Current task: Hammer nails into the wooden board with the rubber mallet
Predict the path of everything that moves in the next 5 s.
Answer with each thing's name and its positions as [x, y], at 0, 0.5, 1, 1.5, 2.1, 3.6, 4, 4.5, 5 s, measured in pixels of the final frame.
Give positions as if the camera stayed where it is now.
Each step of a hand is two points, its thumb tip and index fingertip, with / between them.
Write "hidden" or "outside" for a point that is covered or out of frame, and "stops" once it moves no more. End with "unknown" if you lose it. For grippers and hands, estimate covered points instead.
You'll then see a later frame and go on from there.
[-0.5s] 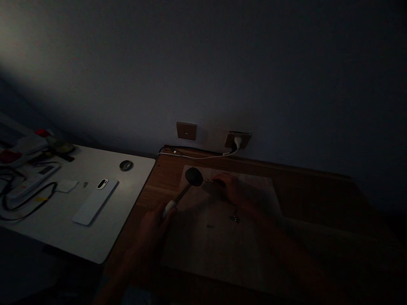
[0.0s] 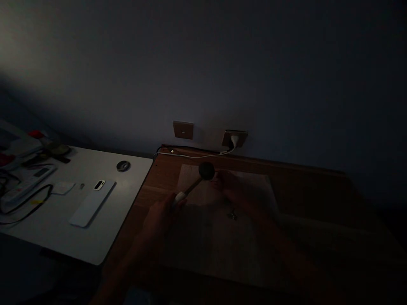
small metal nail: hidden hidden [224, 178] [219, 178] [216, 177] hidden [229, 178] stops
right hand: [213, 183]/[212, 174] [237, 211]/[226, 210] [222, 182]/[220, 180] [220, 182]/[217, 184] [218, 181]/[212, 174] [232, 216]/[226, 215] [232, 185]/[226, 179] [227, 181]/[221, 179] [228, 183]/[222, 180]

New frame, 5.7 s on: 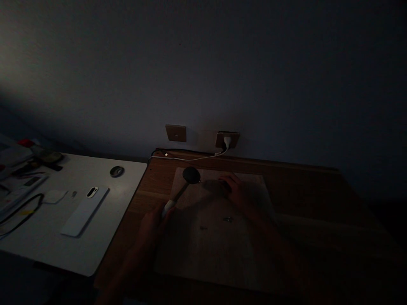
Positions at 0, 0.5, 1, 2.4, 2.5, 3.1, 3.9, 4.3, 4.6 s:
rubber mallet with black head: [180, 191] [194, 188] [207, 190] [201, 185] [201, 185] [204, 186] [214, 189] stops
small metal nail: hidden hidden [234, 206] [226, 182] [226, 182] [221, 183] stops
small metal nail: hidden hidden hidden hidden hidden hidden [223, 216] [235, 194] [237, 180]
left hand: [171, 209]/[171, 209] [184, 205]/[181, 208] [195, 204]/[192, 207] [194, 199]/[190, 205] [194, 200]/[190, 205] [195, 201]/[191, 205] [202, 205]/[199, 206] stops
right hand: [222, 184]/[216, 182] [220, 184]/[217, 176] [235, 207]/[228, 204] [230, 187]/[223, 185] [231, 187]/[223, 184] [230, 185]/[224, 180] [227, 221]/[218, 217] [238, 199]/[231, 192] [242, 188]/[235, 176]

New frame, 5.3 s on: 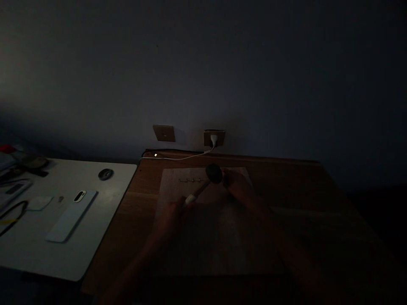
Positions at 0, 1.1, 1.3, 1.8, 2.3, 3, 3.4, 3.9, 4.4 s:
rubber mallet with black head: [200, 189] [213, 184] [213, 187] [208, 187] [208, 188] [208, 187] [208, 187] [210, 189] [222, 188]
small metal nail: [223, 178] hidden hidden hidden hidden hidden hidden hidden [234, 186]
small metal nail: hidden hidden hidden [193, 235] [214, 212] [234, 181] [234, 182] [237, 183] hidden
left hand: [190, 204]/[188, 208] [201, 198]/[196, 201] [201, 200]/[196, 202] [197, 200]/[194, 205] [197, 201]/[195, 205] [198, 201]/[196, 204] [197, 202]/[196, 204] [199, 203]/[196, 205] [209, 201]/[205, 203]
right hand: [224, 180]/[217, 172] [229, 183]/[229, 173] [238, 187]/[238, 175] [191, 235]/[186, 246] [215, 220]/[206, 221] [238, 184]/[231, 182] [236, 183]/[232, 181] [235, 185]/[235, 174] [239, 187]/[238, 173]

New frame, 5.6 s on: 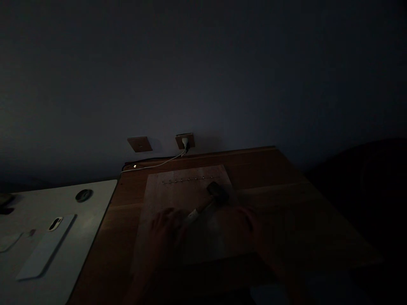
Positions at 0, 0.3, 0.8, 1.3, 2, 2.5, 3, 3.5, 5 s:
light wooden board: [189, 216] [190, 216] [254, 192] [257, 192] [205, 207] stops
left hand: [176, 224]/[178, 211] [144, 218]/[147, 214] [219, 203]/[220, 194] [226, 204]/[228, 197] [161, 203]/[167, 196] [174, 178]/[177, 181] [180, 178]/[184, 180] [180, 176]/[184, 177] [185, 177]/[190, 178]
right hand: [238, 215]/[235, 208] [235, 224]/[230, 217] [300, 200]/[302, 191] [316, 210]/[302, 200] [245, 186]/[244, 185] [221, 171]/[217, 172] [214, 173]/[210, 175] [204, 172]/[201, 173] [197, 176]/[189, 180]

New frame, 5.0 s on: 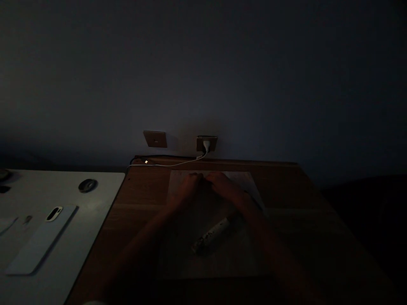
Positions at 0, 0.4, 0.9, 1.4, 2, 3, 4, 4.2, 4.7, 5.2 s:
rubber mallet with black head: [228, 219] [228, 219] [228, 219] [228, 219] [228, 219] [228, 219] [219, 217] [213, 213] [166, 214] [143, 200]
light wooden board: [215, 219] [215, 219] [215, 219] [215, 219] [216, 219] [169, 219] [208, 224] stops
left hand: [199, 181]/[203, 183] [199, 183]/[202, 183] [205, 183]/[205, 185] [195, 206]/[201, 195] [166, 235]/[165, 221] [113, 229]/[110, 225] [194, 238]/[202, 228] [189, 234]/[195, 232] [154, 244]/[155, 239] [142, 224]/[138, 237]
right hand: [212, 183]/[203, 186] [213, 191]/[206, 190] [218, 183]/[215, 182] [249, 194]/[246, 190] [266, 228]/[266, 232] [219, 226]/[217, 227] [269, 223]/[267, 221] [259, 217]/[257, 214] [218, 220]/[207, 218] [198, 205]/[193, 205]

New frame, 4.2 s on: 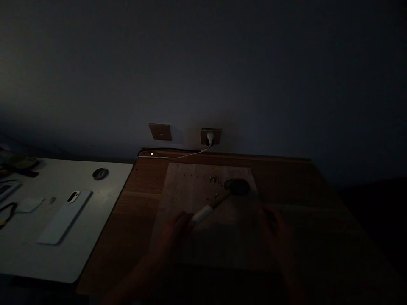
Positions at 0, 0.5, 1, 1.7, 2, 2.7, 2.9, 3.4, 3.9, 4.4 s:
rubber mallet with black head: [215, 204] [169, 202] [148, 189] [160, 189] [162, 188] [161, 187] [160, 187] [159, 187] [161, 186] [165, 186]
small metal nail: hidden hidden hidden hidden [202, 204] [201, 181] [190, 173] [184, 175] stops
left hand: [190, 222]/[196, 221] [157, 229]/[159, 224] [146, 210]/[143, 222] [155, 208]/[153, 218] [155, 209]/[155, 217] [156, 208]/[155, 217] [155, 206]/[155, 215] [154, 207]/[155, 214] [155, 206]/[155, 215] [157, 203]/[158, 213]
right hand: [261, 210]/[260, 208] [220, 212]/[209, 210] [200, 196]/[196, 197] [213, 204]/[204, 205] [214, 210]/[201, 210] [203, 186]/[200, 184] [192, 175]/[189, 174] [188, 178]/[182, 177] [188, 179]/[185, 178] [187, 179]/[183, 171]

